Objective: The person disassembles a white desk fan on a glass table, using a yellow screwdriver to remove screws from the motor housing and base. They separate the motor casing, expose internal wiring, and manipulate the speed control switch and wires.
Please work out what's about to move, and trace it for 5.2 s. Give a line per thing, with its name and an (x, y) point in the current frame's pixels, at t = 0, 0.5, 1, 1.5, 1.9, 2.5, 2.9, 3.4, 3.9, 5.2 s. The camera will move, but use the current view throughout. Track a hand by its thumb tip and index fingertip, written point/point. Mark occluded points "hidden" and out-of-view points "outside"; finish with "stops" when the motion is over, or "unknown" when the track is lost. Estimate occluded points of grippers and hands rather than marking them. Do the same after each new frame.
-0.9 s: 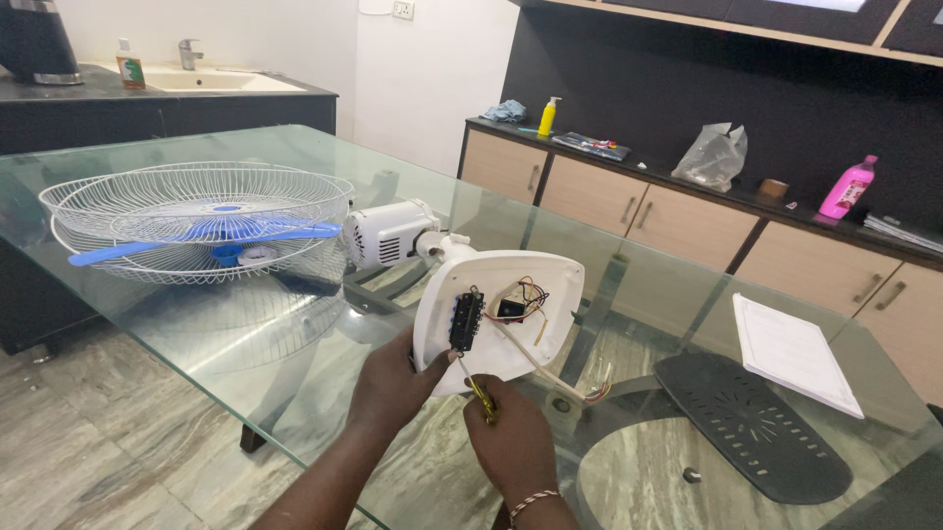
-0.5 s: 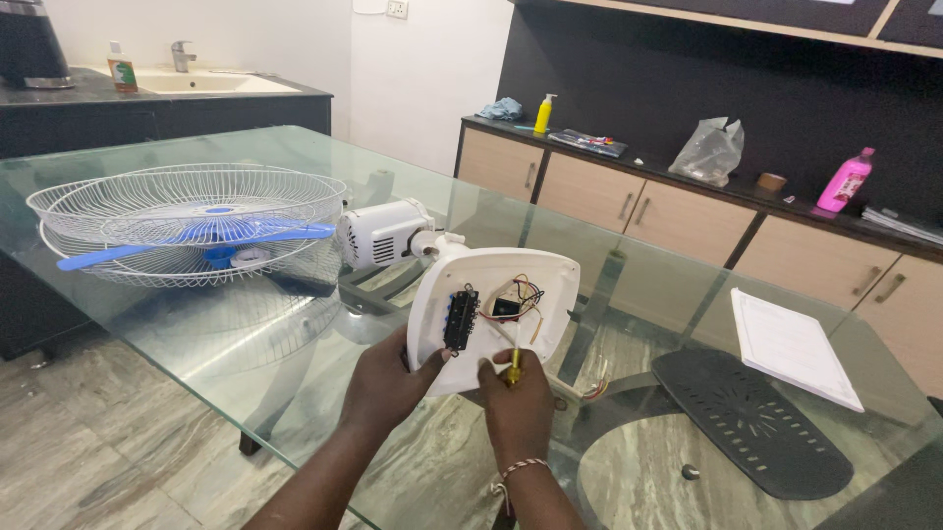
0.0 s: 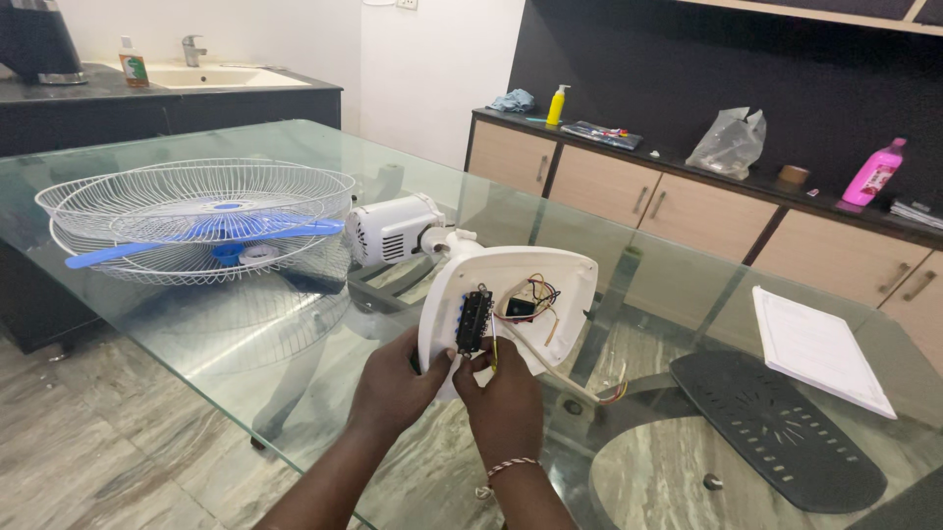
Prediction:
white desk fan body: (492, 300) (492, 300) (490, 301) (490, 303) (491, 303) (489, 299) (490, 299) (487, 297) (472, 303) (478, 315)
yellow screwdriver: (494, 350) (492, 346) (488, 354) (492, 357) (496, 370) (577, 393) (691, 387) (683, 400) (575, 388) (593, 363)
left hand: (450, 352)/(439, 331) (442, 355)/(436, 336) (442, 358)/(436, 337) (445, 361)/(437, 333) (449, 363)/(438, 347) (459, 372)/(433, 346) (457, 374)/(430, 345) (436, 353)/(423, 354) (392, 330)/(402, 343) (403, 338)/(411, 347)
right hand: (461, 362)/(481, 353) (465, 360)/(485, 351) (465, 363)/(479, 349) (463, 369)/(484, 345) (481, 378)/(487, 359) (576, 405)/(579, 397) (693, 406)/(694, 384) (692, 416)/(705, 422) (572, 395)/(573, 384) (576, 356)/(586, 359)

